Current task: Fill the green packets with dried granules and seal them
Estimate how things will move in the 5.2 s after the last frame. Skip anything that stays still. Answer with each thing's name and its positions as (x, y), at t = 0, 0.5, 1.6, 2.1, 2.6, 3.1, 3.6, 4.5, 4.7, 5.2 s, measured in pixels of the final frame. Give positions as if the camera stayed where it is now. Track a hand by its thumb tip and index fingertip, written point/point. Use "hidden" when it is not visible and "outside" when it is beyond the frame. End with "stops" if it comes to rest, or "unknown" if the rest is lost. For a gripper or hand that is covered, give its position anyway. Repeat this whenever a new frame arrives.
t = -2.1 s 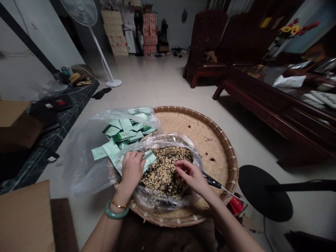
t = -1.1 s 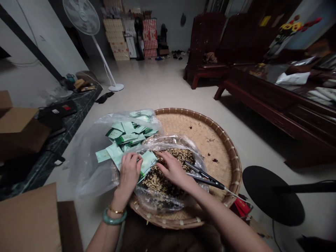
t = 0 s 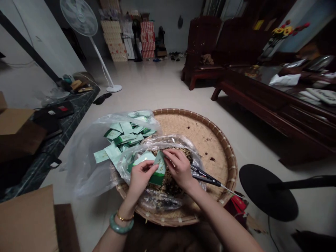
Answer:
green foil packet: (158, 169) (165, 171) (167, 170) (160, 169) (153, 163) (151, 160) (150, 162) (164, 166) (162, 167) (161, 166)
left hand: (158, 165)/(157, 164) (165, 167)/(164, 165) (156, 164)/(158, 159) (160, 172)/(162, 160) (157, 167)/(153, 158) (155, 165)/(151, 154) (154, 166)/(150, 155) (166, 170)/(164, 159) (166, 170)/(163, 160) (165, 168)/(160, 158)
right hand: (167, 158)/(161, 151) (171, 163)/(170, 159) (176, 164)/(168, 172) (175, 156)/(169, 166) unknown

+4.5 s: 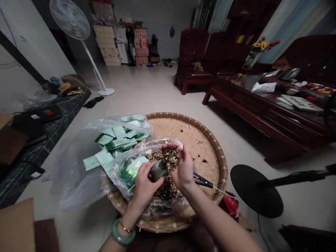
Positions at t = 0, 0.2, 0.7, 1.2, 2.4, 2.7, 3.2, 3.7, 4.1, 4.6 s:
green foil packet: (158, 170) (156, 172) (155, 170) (155, 172) (152, 174) (153, 172) (150, 172) (154, 170) (151, 173) (153, 172)
left hand: (160, 174)/(158, 163) (160, 175)/(157, 164) (159, 172)/(154, 162) (158, 174)/(155, 160) (158, 174)/(152, 160) (156, 176)/(150, 161) (153, 176)/(148, 161) (155, 175)/(151, 159) stops
right hand: (184, 144)/(171, 146) (181, 145)/(165, 148) (166, 164)/(154, 155) (162, 171)/(157, 160) (155, 170)/(152, 170) (164, 157)/(158, 158) (162, 164)/(155, 164) (163, 162)/(157, 160) (159, 169)/(148, 165) (163, 166)/(155, 160)

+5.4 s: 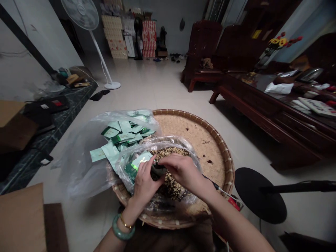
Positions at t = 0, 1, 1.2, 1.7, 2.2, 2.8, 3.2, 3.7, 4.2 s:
green foil packet: (158, 171) (161, 172) (161, 172) (162, 171) (164, 173) (162, 176) (161, 178) (161, 178) (165, 189)
left hand: (161, 172)/(156, 155) (163, 174)/(163, 164) (160, 167)/(160, 168) (159, 164)/(159, 165) (161, 168)/(164, 168) (164, 169)/(165, 167) (163, 168)/(162, 168) (168, 173)/(165, 168) (172, 185)/(172, 179)
right hand: (166, 164)/(156, 166) (167, 170)/(162, 168) (168, 166)/(163, 166) (171, 167)/(168, 166) (170, 175)/(174, 179) (166, 165)/(168, 167) (166, 168)/(169, 164) (167, 169)/(168, 166) (164, 174)/(165, 171)

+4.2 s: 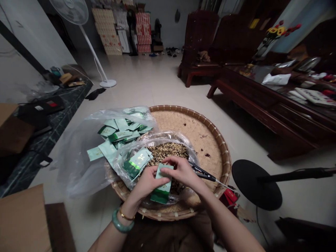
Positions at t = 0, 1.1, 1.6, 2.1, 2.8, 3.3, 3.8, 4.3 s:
green foil packet: (163, 183) (157, 172) (163, 174) (166, 181) (167, 179) (165, 173) (167, 178) (167, 186)
black clamp heat sealer: (203, 174) (192, 164) (186, 162) (175, 164) (179, 162) (185, 155) (200, 170) (200, 170)
left hand: (170, 180)/(169, 174) (167, 171)/(166, 165) (173, 174)/(171, 169) (175, 179)/(172, 174) (176, 177)/(173, 173) (175, 174)/(171, 169) (173, 171)/(172, 167) (165, 165)/(166, 170)
right hand: (161, 169)/(162, 167) (189, 168)/(187, 166) (182, 167)/(180, 162) (172, 171)/(174, 169) (175, 168)/(175, 165) (181, 161)/(182, 157) (168, 163)/(171, 167) (174, 168)/(169, 163)

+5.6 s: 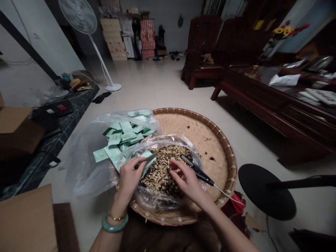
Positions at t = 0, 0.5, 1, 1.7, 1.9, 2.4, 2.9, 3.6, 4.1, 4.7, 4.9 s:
green foil packet: (146, 163) (164, 175) (166, 176) (172, 165) (171, 167) (166, 169) (165, 171) (163, 175) (156, 169) (148, 163) (147, 164)
left hand: (145, 161)/(147, 159) (166, 172)/(164, 168) (167, 173)/(165, 170) (163, 164)/(164, 162) (160, 161)/(164, 159) (156, 161)/(160, 159) (163, 176)/(168, 162) (165, 181)/(168, 166) (158, 172)/(158, 161) (151, 167)/(149, 156) (151, 167)/(148, 156)
right hand: (171, 171)/(167, 162) (171, 167)/(169, 157) (174, 167)/(173, 160) (171, 170)/(170, 168) (174, 166)/(169, 167) (176, 165)/(168, 171) (167, 170)/(164, 176) (165, 177)/(169, 186) (176, 194)/(172, 168) (160, 196)/(155, 170) (163, 183)/(156, 169)

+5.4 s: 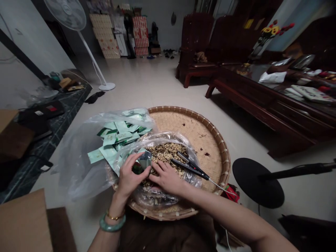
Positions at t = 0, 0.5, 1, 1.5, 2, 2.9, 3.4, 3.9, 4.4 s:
green foil packet: (143, 162) (142, 160) (145, 162) (161, 164) (160, 162) (156, 164) (157, 167) (148, 161) (146, 161)
left hand: (146, 164)/(144, 153) (146, 162)/(143, 152) (149, 164)/(147, 154) (163, 167)/(162, 155) (164, 165)/(161, 153) (159, 166)/(159, 154) (161, 172)/(160, 160) (153, 164)/(151, 159) (152, 164)/(149, 159)
right hand: (151, 190)/(149, 176) (150, 181)/(151, 177) (172, 145)/(163, 149) (190, 136)/(180, 139) (183, 140)/(166, 144) (163, 166)/(158, 162) (164, 165)/(156, 162) (176, 185)/(172, 167) (168, 170)/(163, 157)

